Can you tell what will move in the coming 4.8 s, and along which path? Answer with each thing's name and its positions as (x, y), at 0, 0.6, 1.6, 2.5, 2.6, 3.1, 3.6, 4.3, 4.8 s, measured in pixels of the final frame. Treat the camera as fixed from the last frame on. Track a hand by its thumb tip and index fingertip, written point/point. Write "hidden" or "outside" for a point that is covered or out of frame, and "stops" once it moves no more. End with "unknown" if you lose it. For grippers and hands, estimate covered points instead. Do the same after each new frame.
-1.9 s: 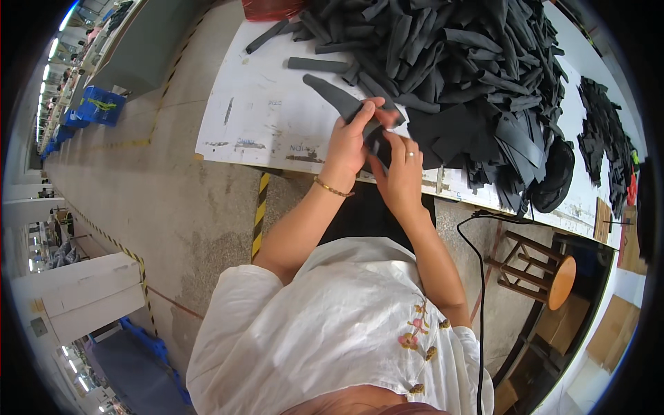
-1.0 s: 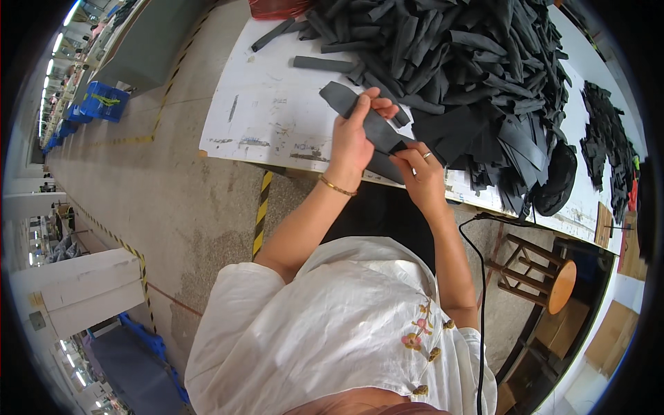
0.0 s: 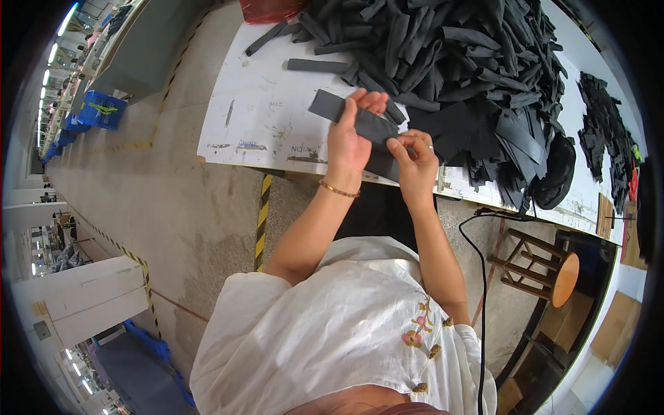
dark gray fabric sleeve: (355, 118) (377, 133) (383, 150) stops
dark gray fabric sleeve: (380, 93) (380, 93) (367, 95) (362, 104) (355, 103) (362, 108) (355, 102) (335, 104) (340, 111)
flat black insert strip: hidden hidden (427, 142) (422, 124) (416, 128) (398, 131) (394, 124) (384, 133) (394, 147)
left hand: (348, 97)/(364, 91) (341, 101)/(350, 99) (353, 90)/(340, 84) (363, 99)/(368, 99) (359, 100)/(361, 98) (362, 102)/(363, 98) (365, 102)/(363, 95) (379, 107)/(382, 96) (362, 104)/(377, 99)
right hand: (392, 142)/(397, 144) (408, 135)/(412, 138) (440, 140)/(434, 129) (418, 141)/(438, 115) (413, 147)/(429, 121) (406, 143)/(407, 125) (405, 137)/(405, 120) (374, 143)/(388, 111) (389, 156)/(395, 144)

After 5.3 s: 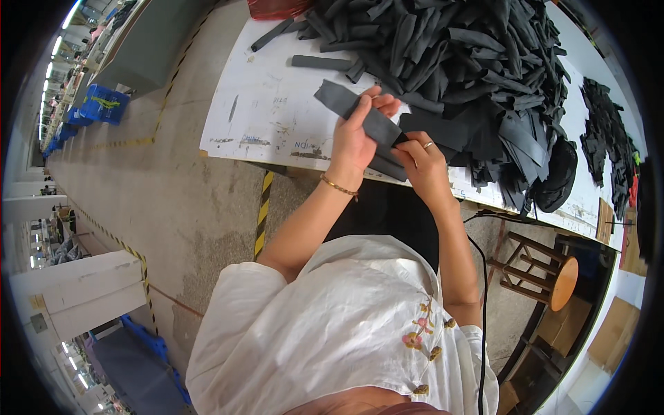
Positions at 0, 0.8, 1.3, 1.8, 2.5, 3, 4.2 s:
dark gray fabric sleeve: (360, 114) (368, 113) (384, 123) (383, 131) (382, 142) stops
dark gray fabric sleeve: (322, 63) (322, 63) (322, 63) (322, 63) (322, 63) (322, 63) (329, 83)
left hand: (364, 96)/(379, 92) (364, 94)/(378, 88) (345, 101)/(352, 101) (344, 101)/(349, 97) (364, 151)/(371, 126) (367, 143)/(372, 122) (329, 89)/(331, 85)
right hand: (397, 152)/(402, 146) (397, 139)/(403, 143) (409, 141)/(413, 142) (410, 143)/(414, 143) (408, 153)/(417, 144) (407, 149)/(412, 135) (406, 132)/(424, 136)

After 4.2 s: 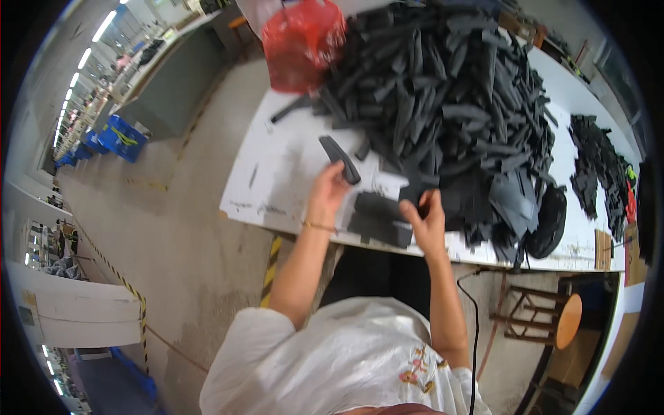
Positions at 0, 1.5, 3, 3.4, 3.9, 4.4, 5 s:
dark gray fabric sleeve: (339, 159) (355, 169) (363, 172) (358, 173) (366, 173) (362, 172) (356, 179)
flat black insert strip: (417, 199) (404, 199) (397, 199) (395, 194) (396, 196) (398, 200) (392, 210)
left hand: (338, 163)/(340, 160) (363, 169)/(365, 163) (370, 175)/(374, 167) (377, 181)/(377, 169) (376, 181)/(382, 172) (388, 191)/(379, 169) (377, 181)/(391, 180)
right hand: (405, 203)/(421, 205) (402, 214)/(416, 208) (404, 210)/(405, 196) (405, 204)/(404, 192) (409, 206)/(407, 194) (395, 207)/(402, 186) (391, 224)/(397, 215)

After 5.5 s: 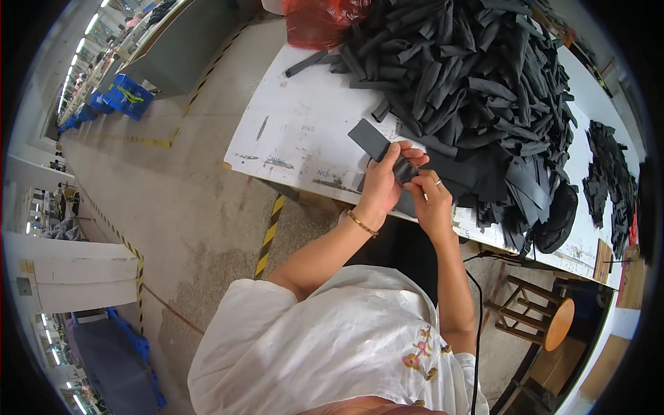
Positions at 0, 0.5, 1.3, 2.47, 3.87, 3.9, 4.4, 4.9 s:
dark gray fabric sleeve: (382, 150) (381, 147) (395, 172) (403, 177) stops
dark gray fabric sleeve: (306, 63) (306, 63) hidden (297, 69) (369, 142) (369, 143) (375, 139) (377, 139)
flat black insert strip: hidden hidden hidden (438, 190) (408, 186) (405, 188) (419, 177) (421, 181)
left hand: (394, 142)/(409, 145) (393, 140)/(409, 142) (364, 141)/(372, 141) (307, 65)/(305, 66) (374, 146)/(380, 140) (374, 149)/(380, 142) (376, 140)/(381, 137) (379, 142)/(384, 137)
right hand: (409, 185)/(415, 182) (405, 181)/(413, 180) (423, 183)/(423, 185) (438, 184)/(441, 169) (406, 203)/(416, 181) (404, 204)/(413, 186) (416, 194)/(428, 195) (412, 193)/(426, 185)

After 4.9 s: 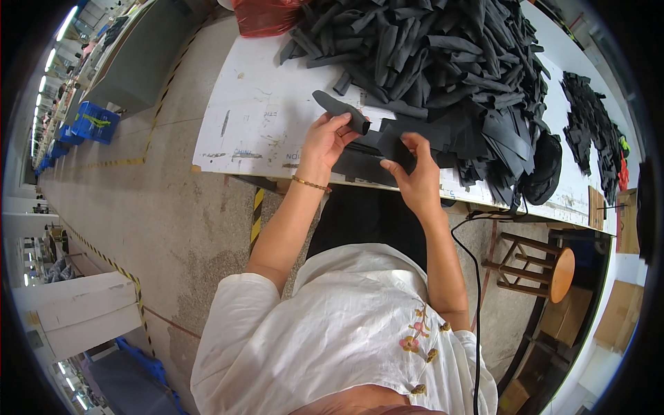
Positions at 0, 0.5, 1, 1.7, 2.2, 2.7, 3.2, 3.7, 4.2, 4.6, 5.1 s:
dark gray fabric sleeve: (341, 111) (344, 110) (344, 111) (349, 109) (336, 102) (336, 113) (342, 120) (347, 137) stops
flat black insert strip: (394, 146) (392, 148) (385, 132) (388, 131) (379, 148) (378, 155) hidden hidden hidden hidden hidden
left hand: (345, 115)/(350, 109) (350, 114)/(353, 109) (357, 118)/(357, 108) (363, 122)/(363, 110) (365, 114)/(379, 117) (351, 109)/(361, 106) (361, 119)/(372, 122) (357, 127)/(372, 127) (356, 122)/(371, 118) stops
right hand: (387, 161)/(401, 150) (390, 161)/(396, 140) (401, 144)/(399, 137) (407, 143)/(403, 133) (377, 161)/(390, 134) (376, 168)/(383, 158) (371, 164)/(378, 158) (382, 169)/(389, 160) (381, 170)/(391, 168) (380, 168)/(390, 167) (377, 163)/(386, 160)

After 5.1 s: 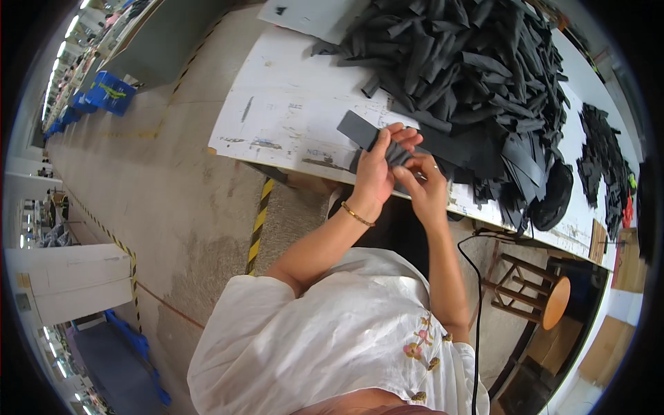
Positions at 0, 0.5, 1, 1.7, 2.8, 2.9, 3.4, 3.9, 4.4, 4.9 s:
dark gray fabric sleeve: (373, 139) (380, 143) (403, 134) (396, 151) (397, 153) (397, 153) (397, 153) (397, 153) hidden hidden
dark gray fabric sleeve: (371, 85) (371, 85) (371, 85) (371, 85) (367, 112) (367, 110) (390, 129) (364, 121) (373, 123) (374, 123)
flat black insert strip: hidden hidden hidden hidden (428, 134) (419, 140) (414, 152) (427, 157) (421, 167) (421, 167)
left hand: (384, 128)/(401, 127) (365, 118)/(382, 111) (344, 118)/(353, 118) (354, 135)/(357, 137) (370, 108)/(373, 109) (373, 109)/(377, 109) (402, 138)/(408, 128) (358, 108)/(372, 111) (374, 121)/(377, 114) (375, 121)/(379, 113)
right hand: (397, 170)/(406, 168) (413, 154)/(416, 154) (429, 161)/(436, 156) (427, 163)/(428, 164) (428, 158)/(442, 155) (418, 169)/(435, 166) (420, 179)/(432, 181) (423, 171)/(437, 161) (415, 181)/(427, 167) (418, 177)/(426, 160)

